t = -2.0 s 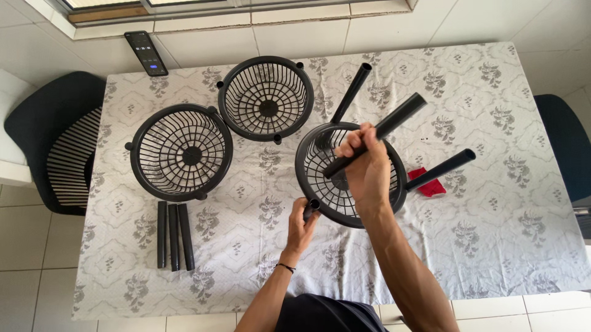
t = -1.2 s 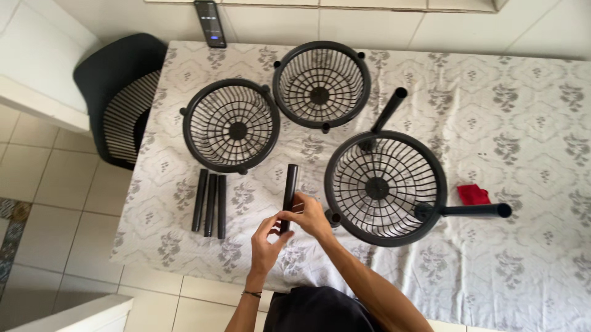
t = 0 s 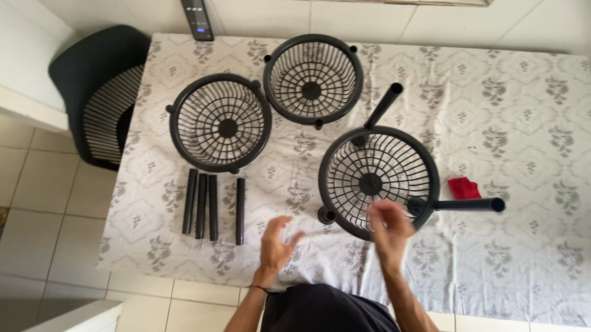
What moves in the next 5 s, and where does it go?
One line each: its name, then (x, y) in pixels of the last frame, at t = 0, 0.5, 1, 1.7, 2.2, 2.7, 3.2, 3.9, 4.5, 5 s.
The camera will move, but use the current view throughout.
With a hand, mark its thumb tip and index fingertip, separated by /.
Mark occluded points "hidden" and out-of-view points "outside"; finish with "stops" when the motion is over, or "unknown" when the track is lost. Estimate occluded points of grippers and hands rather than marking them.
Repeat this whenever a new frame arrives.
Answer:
black plastic basket: (378, 184) (376, 184) (324, 171) (356, 166) (383, 147) (417, 155) (422, 142) (417, 137) (402, 145) (402, 145)
black plastic tube: (469, 205) (463, 204) (397, 157) (412, 125) (471, 125) (486, 136) (569, 154) (534, 179) (368, 162) (249, 204)
black plastic tube: (383, 105) (376, 104) (369, 80) (464, 164) (503, 157) (568, 192) (569, 155) (528, 112) (488, 142) (488, 142)
black plastic flared foot: (417, 206) (420, 209) (372, 241) hidden hidden hidden hidden hidden (360, 187) (360, 187)
black plastic flared foot: (326, 215) (300, 205) (258, 191) hidden hidden hidden hidden (376, 111) stops
black plastic flared foot: (359, 140) (363, 140) (356, 151) hidden hidden hidden hidden (453, 154) (440, 160) (440, 160)
left hand: (302, 233)/(289, 220) (347, 222)/(343, 216) (381, 239)/(355, 205) (347, 194)/(344, 146) (375, 180)/(372, 148) (383, 193)/(388, 150) (403, 186)/(395, 163) (403, 182)/(396, 160) (339, 197)/(334, 176) (259, 236)/(252, 235)
right hand: (372, 213)/(376, 208) (435, 206)/(438, 197) (362, 183)/(380, 162) (380, 126)/(370, 122) (437, 108)/(411, 141) (422, 135)/(419, 162) (534, 120)/(492, 154) (466, 192)/(483, 170) (347, 174)/(351, 159) (249, 208)/(254, 202)

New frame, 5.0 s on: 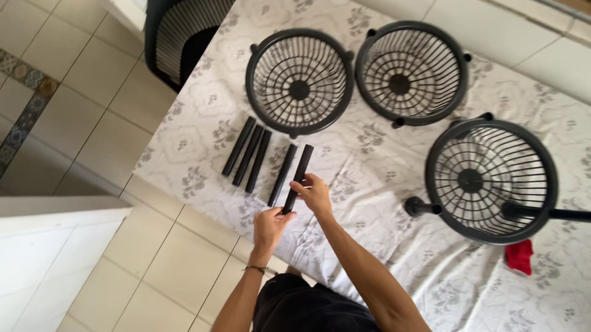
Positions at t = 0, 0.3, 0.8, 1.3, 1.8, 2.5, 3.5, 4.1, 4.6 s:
black plastic basket: (489, 181) (489, 181) (489, 181) (489, 181) (489, 181) (467, 159) (513, 155) (521, 191) (523, 190)
black plastic tube: (570, 215) (570, 215) (570, 215) (570, 215) (570, 215) (570, 215) outside outside outside
black plastic flared foot: (419, 207) (419, 207) (419, 207) (419, 207) (419, 207) (419, 207) hidden (474, 245) (475, 246)
black plastic flared foot: (459, 127) (459, 127) (459, 127) (459, 127) (459, 127) (459, 127) (441, 114) (448, 144) (447, 143)
left hand: (297, 214)/(289, 210) (291, 209)/(281, 211) (291, 211)/(277, 208) (324, 200)/(312, 199) (453, 210)/(445, 196) (434, 211)/(448, 205) (503, 219)/(510, 188) (533, 231)/(537, 208) (528, 228)/(542, 210)
right hand: (292, 182)/(297, 178) (287, 183)/(294, 181) (286, 184)/(299, 183) (320, 182)/(325, 180) (466, 200)/(467, 200) (524, 209)/(556, 212) (571, 172)/(564, 174) outside outside

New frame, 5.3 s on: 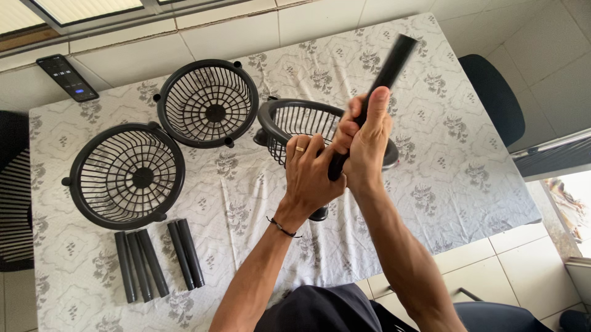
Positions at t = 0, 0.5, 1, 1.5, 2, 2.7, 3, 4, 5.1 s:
black plastic basket: (321, 138) (323, 141) (310, 141) (307, 154) (311, 161) (318, 160) (318, 160) (314, 150) (329, 166)
black plastic tube: (375, 100) (372, 97) (382, 106) (353, 135) (321, 163) (213, 238) (200, 253) (196, 249) (196, 249)
black plastic flared foot: (319, 212) (321, 213) (314, 211) hidden hidden (302, 216) (302, 216) (299, 208) (300, 159)
black plastic flared foot: (262, 137) (267, 145) (269, 142) (271, 140) (272, 140) (274, 141) (274, 141) (269, 136) hidden
black plastic flared foot: (350, 143) (350, 143) (350, 143) (350, 143) (350, 143) (350, 143) (350, 143) (348, 154) (365, 213)
left hand: (343, 162)/(340, 151) (341, 164)/(332, 158) (334, 176)/(319, 171) (317, 203)/(305, 192) (318, 220)/(300, 198) (229, 270)/(220, 263) (220, 276)/(214, 274) (260, 243)/(254, 238) (312, 160)/(295, 169)
right hand: (388, 94)/(357, 116) (381, 86)/(354, 114) (402, 91)/(370, 112) (349, 138)/(344, 132) (320, 163)/(311, 157) (225, 257)/(223, 229) (245, 277)/(240, 260) (315, 198)/(307, 191) (324, 150)/(326, 150)

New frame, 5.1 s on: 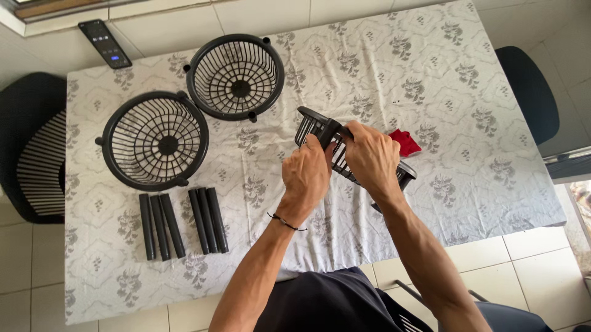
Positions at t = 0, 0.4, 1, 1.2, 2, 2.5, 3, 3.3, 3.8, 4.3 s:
black plastic basket: (351, 152) (362, 147) (358, 150) (357, 145) (348, 143) (348, 142) (353, 140) (352, 133) (347, 137) (343, 141)
black plastic flared foot: (322, 143) (326, 133) (332, 128) (332, 127) (328, 121) (328, 121) (330, 117) (317, 124) (291, 137) (245, 165)
black plastic flared foot: (383, 201) (415, 183) (386, 206) (380, 201) (367, 199) (370, 199) (378, 199) (375, 192) stops
left hand: (334, 143)/(316, 150) (339, 132)/(320, 142) (344, 129)/(325, 135) (342, 128)/(326, 133) (332, 121)/(321, 125) (334, 122)/(321, 125) (336, 123)/(321, 126) (329, 121)/(316, 130) (304, 139)/(294, 130) (253, 168)/(246, 155)
right hand: (347, 133)/(349, 133) (354, 123)/(357, 127) (356, 119)/(357, 122) (356, 116)/(355, 115) (352, 110)/(350, 107) (354, 112)/(351, 108) (357, 105)/(353, 105) (360, 104)/(357, 101) (354, 108)/(354, 105) (356, 121)/(355, 117)

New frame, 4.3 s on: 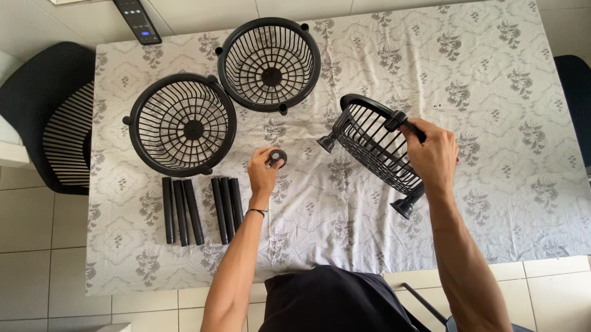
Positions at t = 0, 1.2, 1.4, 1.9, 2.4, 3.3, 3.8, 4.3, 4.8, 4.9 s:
black plastic basket: (383, 144) (390, 154) (405, 152) (399, 107) (392, 115) (371, 146) (368, 151) (373, 145) stops
black plastic flared foot: (331, 137) (314, 171) (329, 189) (401, 162) (423, 155) (414, 141) (411, 148) (409, 141) stops
black plastic flared foot: (406, 203) (395, 179) (392, 191) (380, 183) (365, 175) (354, 211) (346, 210) (349, 202) (346, 204) (347, 207)
left hand: (282, 161)/(277, 148) (305, 140)/(316, 129) (321, 145)/(333, 148) (353, 114)/(355, 130) (361, 114)/(370, 122) (362, 115)/(365, 135) (361, 118)/(363, 139) (361, 113)/(361, 134) stops
right hand: (405, 127)/(405, 122) (474, 140)/(459, 146) (491, 129)/(488, 126) (462, 106)/(451, 101) (376, 142)/(378, 152) (374, 142)/(395, 146) (367, 149)/(389, 153) (368, 143)/(391, 142) stops

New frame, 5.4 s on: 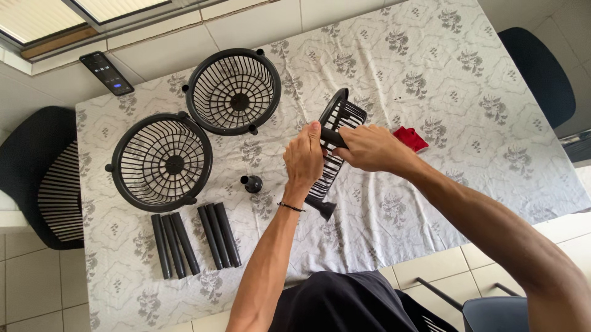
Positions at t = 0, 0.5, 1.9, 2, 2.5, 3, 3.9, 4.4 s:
black plastic basket: (332, 149) (333, 148) (255, 119) (255, 121) (272, 122) (342, 94) (321, 125) (309, 132)
black plastic flared foot: (340, 140) (338, 142) (251, 208) (250, 209) (244, 216) stops
black plastic flared foot: (322, 208) (322, 206) (266, 180) (265, 184) (280, 185) (313, 173) (324, 166) (321, 157)
left hand: (314, 122)/(323, 138) (312, 123)/(322, 138) (201, 164)/(235, 146) (202, 165)/(235, 148) (222, 142)/(253, 138) (274, 143)/(305, 143) (305, 123)/(311, 135) (298, 110)/(302, 125)
right hand: (335, 150)/(351, 145) (336, 151)/(351, 147) (259, 208)/(253, 202) (259, 210)/(254, 201) (306, 197)/(323, 167) (325, 189)/(321, 168) (325, 184)/(332, 180) (321, 169)/(331, 162)

